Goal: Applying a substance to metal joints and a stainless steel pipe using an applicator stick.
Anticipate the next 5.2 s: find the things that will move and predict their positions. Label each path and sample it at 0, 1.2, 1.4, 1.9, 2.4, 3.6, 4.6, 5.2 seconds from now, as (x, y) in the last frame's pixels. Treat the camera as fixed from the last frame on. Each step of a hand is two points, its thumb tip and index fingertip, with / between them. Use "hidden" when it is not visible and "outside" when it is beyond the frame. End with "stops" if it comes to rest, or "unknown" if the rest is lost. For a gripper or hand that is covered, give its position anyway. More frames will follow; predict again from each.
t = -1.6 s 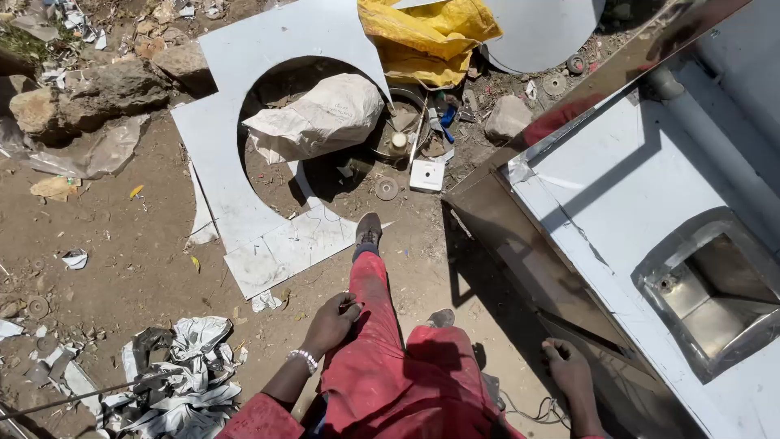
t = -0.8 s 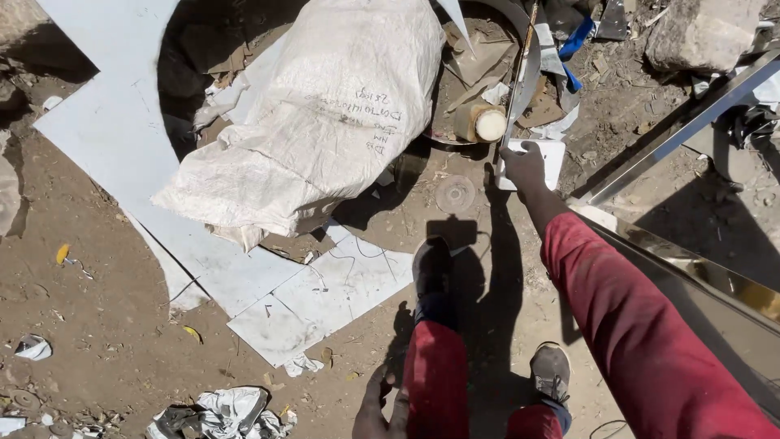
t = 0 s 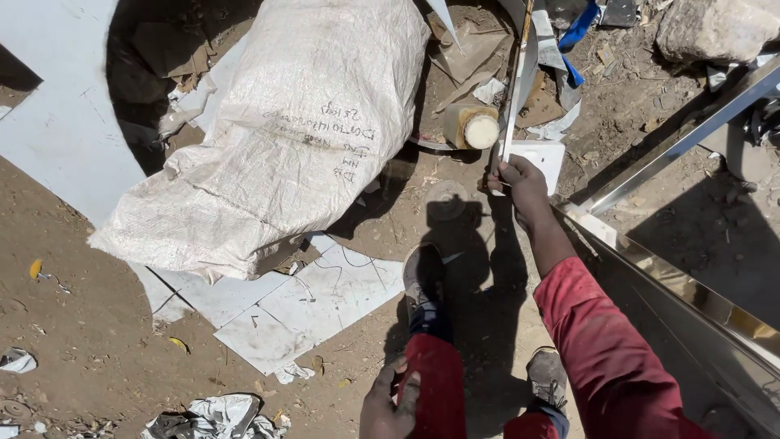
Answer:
stained translucent plastic bottle: (470, 127) (523, 251) outside outside outside outside outside outside
long metal applicator stick: (516, 91) (385, 324) outside outside outside outside hidden hidden
white bottle cap: (481, 132) (566, 272) outside outside outside hidden hidden hidden
left hand: (414, 376)/(404, 358) (428, 391)/(421, 369) outside/(441, 419) outside outside outside outside unknown
right hand: (499, 165)/(496, 166) (524, 280)/(590, 254) outside outside outside outside outside unknown

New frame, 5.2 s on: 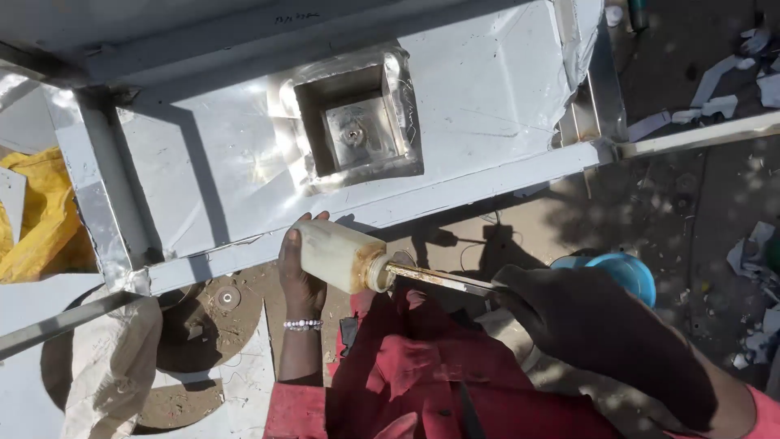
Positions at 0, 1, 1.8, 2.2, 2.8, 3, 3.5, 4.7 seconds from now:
stained translucent plastic bottle: (341, 256) (385, 128) (371, 143) (370, 144) (354, 156) (357, 158) (359, 157) (372, 157)
long metal applicator stick: (457, 283) (544, 185) (585, 1) (567, 22) (547, 7) (556, 4) outside (534, 19)
left hand: (293, 234)/(309, 215) (353, 99)/(362, 107) (340, 122)/(350, 125) (338, 121)/(349, 125) (321, 132)/(331, 132) (323, 133)/(334, 135) (330, 129)/(339, 133) (345, 133)/(359, 137)
right hand: (523, 295)/(528, 310) (629, 253)/(607, 250) (613, 44)/(603, 41) (560, 56)/(557, 45) (539, 30)/(528, 19) (549, 35)/(534, 24) (540, 18)/(530, 9) (527, 49)/(518, 47)

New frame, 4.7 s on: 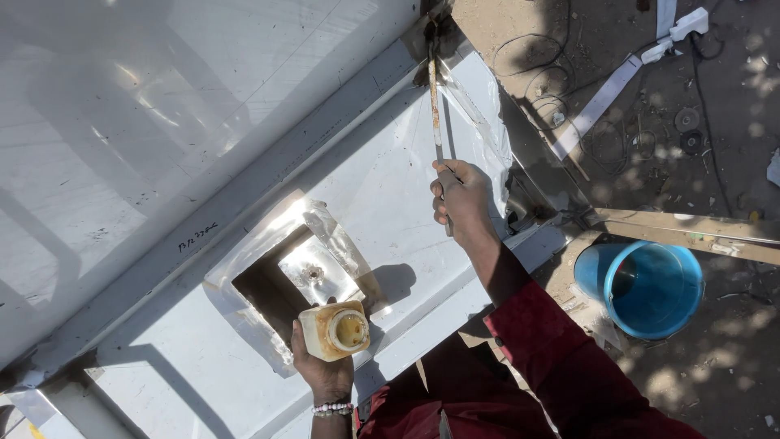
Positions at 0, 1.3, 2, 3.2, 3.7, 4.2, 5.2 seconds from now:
stained translucent plastic bottle: (333, 330) (306, 342) (309, 341) (308, 346) (308, 341) (299, 303) (358, 264)
long metal applicator stick: (438, 137) (458, 153) (453, 165) (458, 150) (484, 126) (447, 350) (515, 332)
left hand: (296, 323)/(313, 314) (267, 331)/(286, 317) (270, 331)/(291, 315) (270, 338)/(288, 325) (270, 333)/(287, 319) (256, 290)/(278, 277) (308, 244)/(328, 238)
right hand: (442, 170)/(433, 167) (465, 189)/(454, 183) (460, 195)/(449, 190) (474, 186)/(471, 190) (524, 175)/(525, 166) (560, 343)/(539, 308) (633, 396)/(590, 359)

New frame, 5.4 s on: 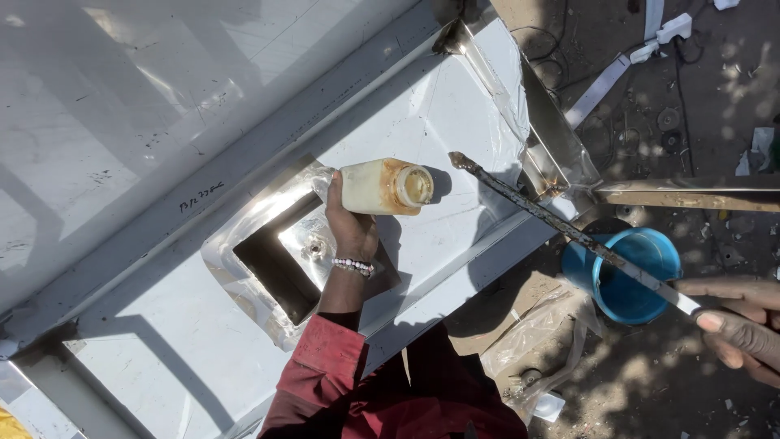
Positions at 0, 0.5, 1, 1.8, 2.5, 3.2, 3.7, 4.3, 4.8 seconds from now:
stained translucent plastic bottle: (381, 188) (369, 227) (342, 247) (334, 258) (313, 270) (336, 276) (315, 283) (322, 281) (337, 292)
long metal applicator stick: (585, 241) (525, 96) (521, 73) (484, 113) (530, 292) (564, 219) (572, 211) (564, 294) (565, 292)
left hand: (337, 174)/(348, 173) (326, 214)/(338, 210) (296, 232)/(306, 227) (292, 243)/(309, 234) (275, 252)/(302, 245) (303, 256)/(324, 245) (282, 263)/(303, 255) (288, 261)/(310, 254) (307, 267)/(329, 262)
right hand: (706, 319)/(680, 281) (561, 136)/(558, 117) (556, 102)/(548, 94) (498, 126)/(470, 121) (542, 322)/(512, 308) (566, 218)/(567, 202) (589, 207)/(569, 182) (566, 307)/(539, 300) (558, 314)/(550, 316)

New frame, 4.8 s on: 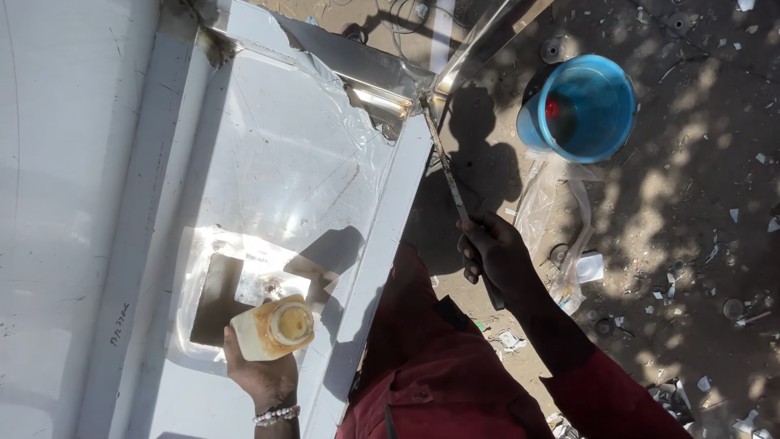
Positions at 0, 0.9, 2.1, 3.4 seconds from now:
stained translucent plastic bottle: (273, 329) (293, 334) (295, 337) (312, 308)
long metal applicator stick: (458, 201) (499, 149) (508, 133) (506, 160)
left hand: (227, 329)/(251, 310) (250, 328)/(275, 308) (251, 333)/(277, 313) (267, 302)/(284, 283)
right hand: (464, 224)/(460, 230) (544, 190)/(538, 189) (567, 163)/(556, 151) (553, 197)/(547, 186)

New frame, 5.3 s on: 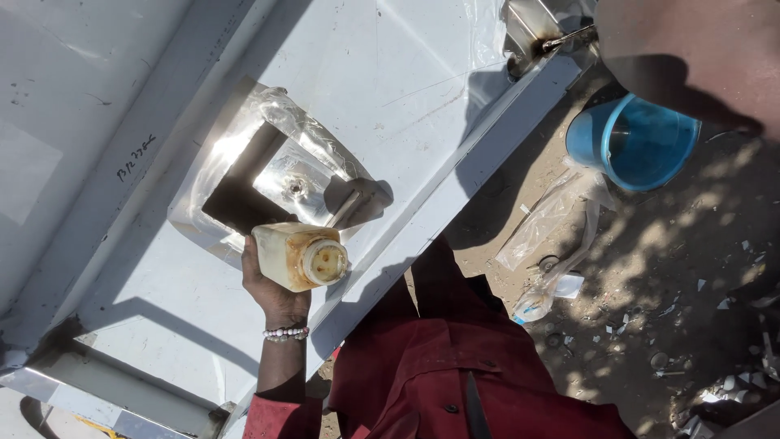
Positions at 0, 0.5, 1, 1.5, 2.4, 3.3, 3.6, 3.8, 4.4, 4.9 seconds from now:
stained translucent plastic bottle: (299, 256) (317, 244) (315, 245) (338, 250) (331, 255) (334, 267) (332, 270) (333, 269) (484, 240) (611, 244)
long metal applicator stick: hidden hidden (656, 148) (559, 173) (522, 141) (533, 157) (530, 164) (532, 180) (654, 130) (739, 39)
left hand: (251, 237)/(271, 223) (267, 209)/(286, 205) (265, 220)/(287, 208) (294, 219)/(318, 208) (291, 226)/(318, 213) (296, 232)/(319, 226) (296, 237)/(318, 225) (295, 242)/(319, 231) (461, 214)/(479, 208) (581, 218)/(590, 209)

